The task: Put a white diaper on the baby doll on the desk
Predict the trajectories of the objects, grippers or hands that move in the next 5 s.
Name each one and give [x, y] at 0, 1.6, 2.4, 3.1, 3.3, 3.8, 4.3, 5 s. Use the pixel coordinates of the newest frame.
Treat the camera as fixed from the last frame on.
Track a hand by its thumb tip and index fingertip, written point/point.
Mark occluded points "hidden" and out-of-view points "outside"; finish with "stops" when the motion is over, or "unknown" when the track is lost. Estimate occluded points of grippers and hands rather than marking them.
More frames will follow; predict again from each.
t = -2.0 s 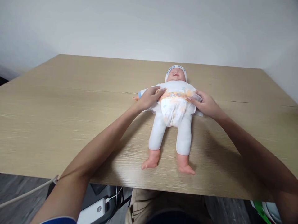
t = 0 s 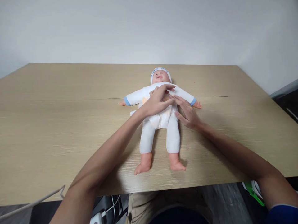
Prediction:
left hand: [173, 100]/[176, 89] [140, 102]/[134, 110] [158, 105]/[151, 103] [154, 127]/[155, 115] [158, 142]/[157, 141] [159, 127]/[150, 131] [157, 128]/[151, 130] [156, 129]/[150, 121]
right hand: [175, 113]/[168, 99] [148, 104]/[146, 111] [152, 100]/[160, 103] [170, 116]/[168, 117] [169, 145]/[167, 147] [165, 129]/[169, 131] [165, 134]/[167, 131] [168, 127]/[171, 127]

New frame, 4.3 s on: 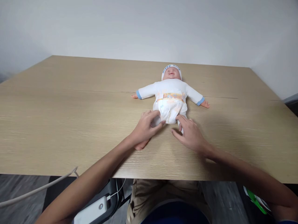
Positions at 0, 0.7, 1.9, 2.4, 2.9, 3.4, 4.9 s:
left hand: [165, 122]/[159, 123] [164, 122]/[159, 115] [163, 123]/[161, 117] [163, 120]/[156, 116] [166, 118]/[165, 115] [163, 117]/[159, 118] [156, 94]/[151, 95]
right hand: [172, 129]/[174, 125] [176, 121]/[179, 123] [175, 123]/[181, 126] [175, 122]/[178, 124] [174, 122]/[176, 122] [176, 121]/[180, 124] [183, 95]/[185, 94]

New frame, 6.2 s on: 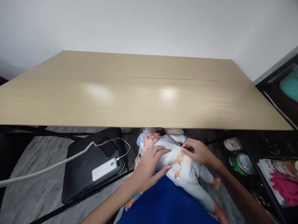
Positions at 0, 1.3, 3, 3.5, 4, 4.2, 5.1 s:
baby doll in white outfit: [172, 159] [168, 163] [164, 167] [163, 164] [163, 165] [164, 166] [162, 173]
white diaper with orange print: [184, 170] [204, 186] [176, 142] [179, 143] [183, 145] [183, 145] hidden
left hand: [168, 167]/[168, 154] [192, 171]/[191, 156] [191, 182]/[186, 164] [192, 180]/[188, 163] [194, 185]/[188, 166] [194, 185]/[190, 169] [142, 182]/[135, 174]
right hand: [182, 149]/[183, 152] [195, 166]/[204, 179] [177, 136]/[181, 132] unknown

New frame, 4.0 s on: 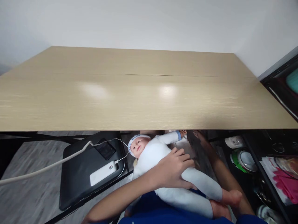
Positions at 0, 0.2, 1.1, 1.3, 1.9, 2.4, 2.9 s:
baby doll in white outfit: [164, 170] [166, 171] [164, 177] [169, 188] [175, 121] [172, 121] [169, 104]
left hand: [199, 192]/[192, 170] [199, 192]/[194, 173] [143, 188]/[136, 178] [137, 190]/[128, 175] [151, 113]/[149, 102] [146, 109]/[145, 102] [146, 96]/[142, 91]
right hand: [191, 126]/[190, 128] [195, 138]/[194, 133] [165, 144]/[157, 141] [172, 146]/[159, 137] [191, 105]/[190, 103] [193, 111]/[195, 104] [187, 96]/[189, 92]

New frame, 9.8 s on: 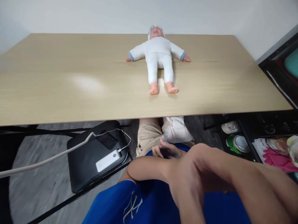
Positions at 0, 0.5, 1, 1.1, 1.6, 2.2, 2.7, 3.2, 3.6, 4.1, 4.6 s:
white diaper with orange print: [177, 130] [177, 130] [177, 130] [175, 128] [180, 144] [168, 121] [166, 120] [166, 121] [167, 122] stops

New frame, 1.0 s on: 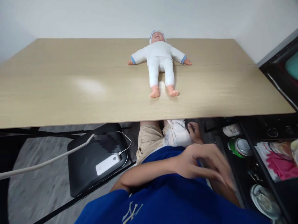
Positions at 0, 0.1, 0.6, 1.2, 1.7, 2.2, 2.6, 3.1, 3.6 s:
white diaper with orange print: [177, 133] [176, 131] [181, 147] [169, 124] [167, 123] [167, 124] [168, 125] stops
right hand: [188, 123]/[189, 124] [185, 125]/[187, 125] [185, 138]/[181, 136] [178, 121]/[180, 118] [174, 107]/[173, 99] [181, 100]/[184, 101] [187, 94]/[190, 99] [190, 95]/[193, 97] [155, 114]/[154, 99]

